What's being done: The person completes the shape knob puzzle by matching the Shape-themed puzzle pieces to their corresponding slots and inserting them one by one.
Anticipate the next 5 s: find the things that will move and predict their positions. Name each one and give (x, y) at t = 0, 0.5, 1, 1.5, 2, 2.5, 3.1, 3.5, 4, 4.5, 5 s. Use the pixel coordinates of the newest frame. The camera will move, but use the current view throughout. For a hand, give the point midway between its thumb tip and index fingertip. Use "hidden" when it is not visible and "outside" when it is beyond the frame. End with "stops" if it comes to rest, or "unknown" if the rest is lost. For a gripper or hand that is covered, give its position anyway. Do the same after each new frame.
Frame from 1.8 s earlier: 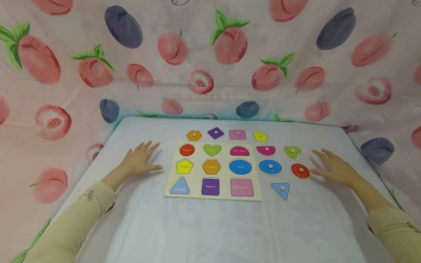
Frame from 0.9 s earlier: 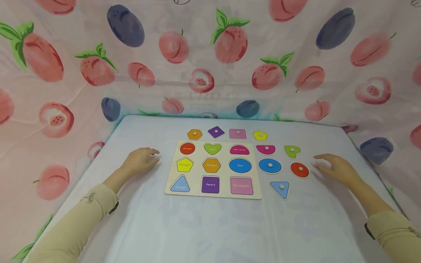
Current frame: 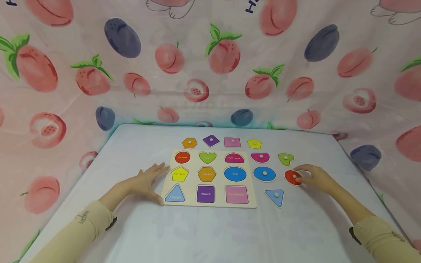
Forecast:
red circle puzzle piece: (293, 178) (293, 177) (293, 172) (284, 163) (276, 158) (260, 150) (246, 150) (237, 151) (225, 151) (211, 151) (201, 150)
right hand: (295, 176) (293, 177) (292, 171) (284, 162) (276, 156) (260, 148) (247, 149) (238, 150) (226, 150) (212, 149) (202, 150)

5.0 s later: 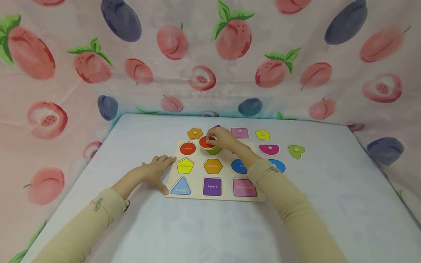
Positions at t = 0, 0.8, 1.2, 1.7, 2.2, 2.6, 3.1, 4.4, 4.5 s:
red circle puzzle piece: (207, 142) (191, 146) (191, 147) (188, 148) stops
right hand: (208, 142) (193, 146) (192, 146) (189, 147) (189, 147) (188, 148) (198, 145) (247, 152) (255, 152)

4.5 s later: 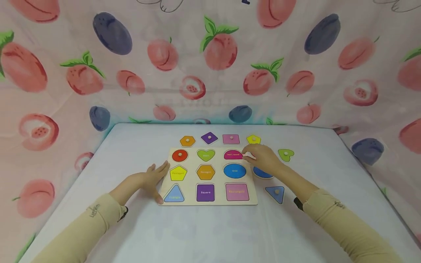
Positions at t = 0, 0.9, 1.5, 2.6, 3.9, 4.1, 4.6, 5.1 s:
green heart puzzle piece: (285, 155) (285, 155) (286, 154) (286, 155) (278, 150) (274, 148) (265, 148) (257, 147)
right hand: (244, 156) (282, 154) (290, 154) (286, 153) (281, 148) (277, 146) (269, 146) (260, 146)

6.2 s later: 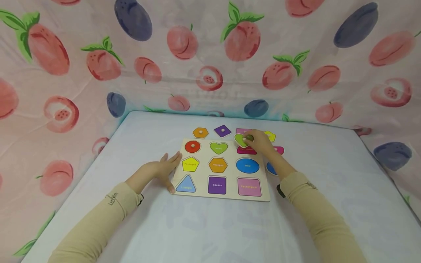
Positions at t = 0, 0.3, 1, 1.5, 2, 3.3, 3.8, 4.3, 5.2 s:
green heart puzzle piece: (242, 140) (234, 142) (220, 147) stops
right hand: (244, 139) (237, 140) (222, 145) (218, 146) (219, 146) (219, 146) (222, 145) (228, 145) (259, 147)

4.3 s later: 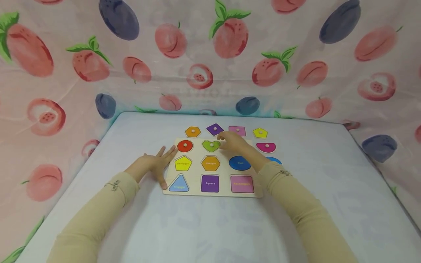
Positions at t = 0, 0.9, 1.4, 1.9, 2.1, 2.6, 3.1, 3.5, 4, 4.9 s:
right hand: (220, 144) (250, 145) (263, 147) (267, 145) (267, 145) (266, 146) (263, 147) stops

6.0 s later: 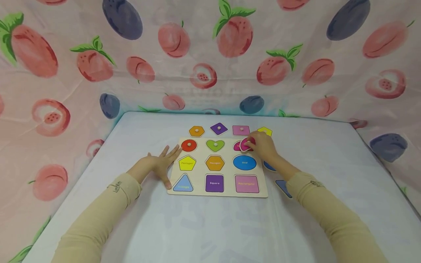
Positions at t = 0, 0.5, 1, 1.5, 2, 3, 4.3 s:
right hand: (248, 143) (242, 143) (241, 146) (241, 146) (244, 147) (251, 144) (268, 132)

